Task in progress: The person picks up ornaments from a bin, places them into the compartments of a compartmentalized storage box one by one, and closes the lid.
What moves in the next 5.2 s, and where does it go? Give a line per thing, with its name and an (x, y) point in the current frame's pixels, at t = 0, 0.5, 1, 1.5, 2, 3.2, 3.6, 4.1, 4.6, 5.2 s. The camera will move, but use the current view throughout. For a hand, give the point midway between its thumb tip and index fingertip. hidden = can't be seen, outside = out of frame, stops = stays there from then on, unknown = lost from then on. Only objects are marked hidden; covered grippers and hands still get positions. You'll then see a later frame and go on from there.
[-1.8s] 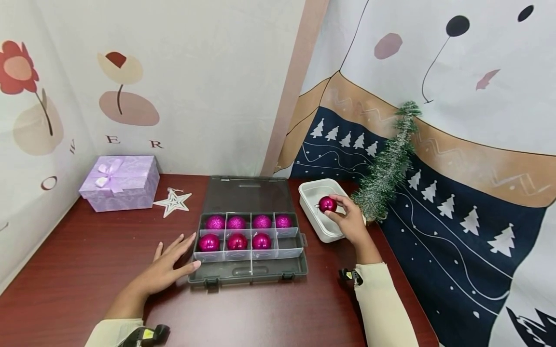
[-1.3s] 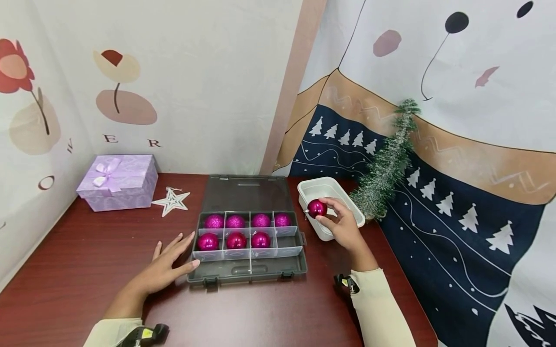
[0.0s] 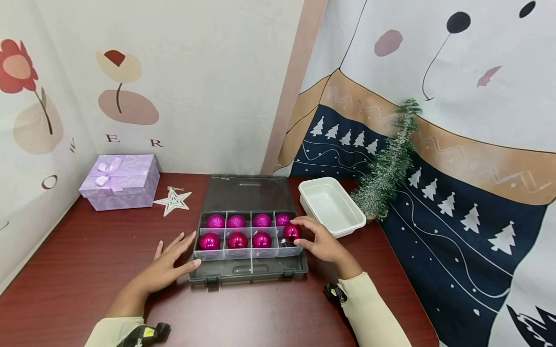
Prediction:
right hand: (284, 233) (282, 236) (284, 233) (284, 228) (285, 217) (287, 213) (288, 212) (289, 211) (287, 210) (290, 223)

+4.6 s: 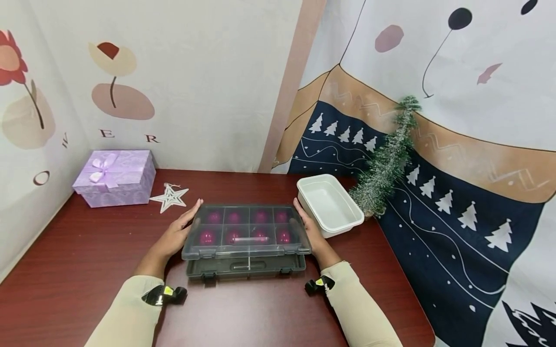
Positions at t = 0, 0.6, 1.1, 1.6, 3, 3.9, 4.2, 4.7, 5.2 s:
left hand: (193, 212) (188, 217) (185, 225) (189, 231) (254, 246) (274, 260) (272, 258) (272, 254) (272, 252)
right hand: (285, 208) (289, 220) (297, 231) (289, 233) (289, 238) (287, 237) (287, 239) (287, 238) (291, 246)

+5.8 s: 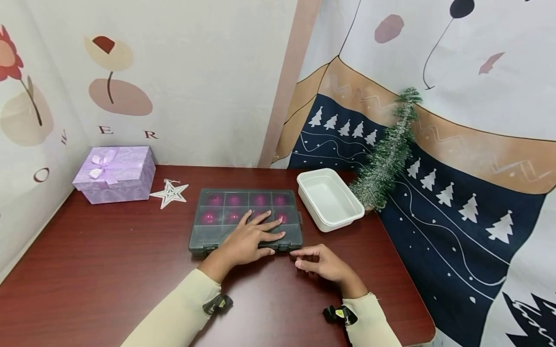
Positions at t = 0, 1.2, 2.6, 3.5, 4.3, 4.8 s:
right hand: (286, 260) (284, 265) (280, 245) (279, 240) (277, 239) (263, 237)

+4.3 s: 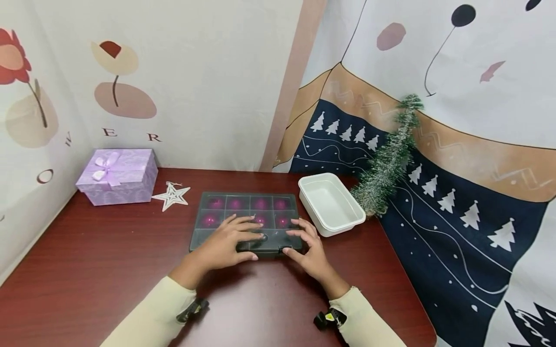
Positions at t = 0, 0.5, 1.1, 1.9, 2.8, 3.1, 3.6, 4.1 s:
left hand: (252, 248) (213, 247) (208, 253) (209, 252) (208, 253) (208, 248) stops
right hand: (277, 243) (264, 240) (261, 244) stops

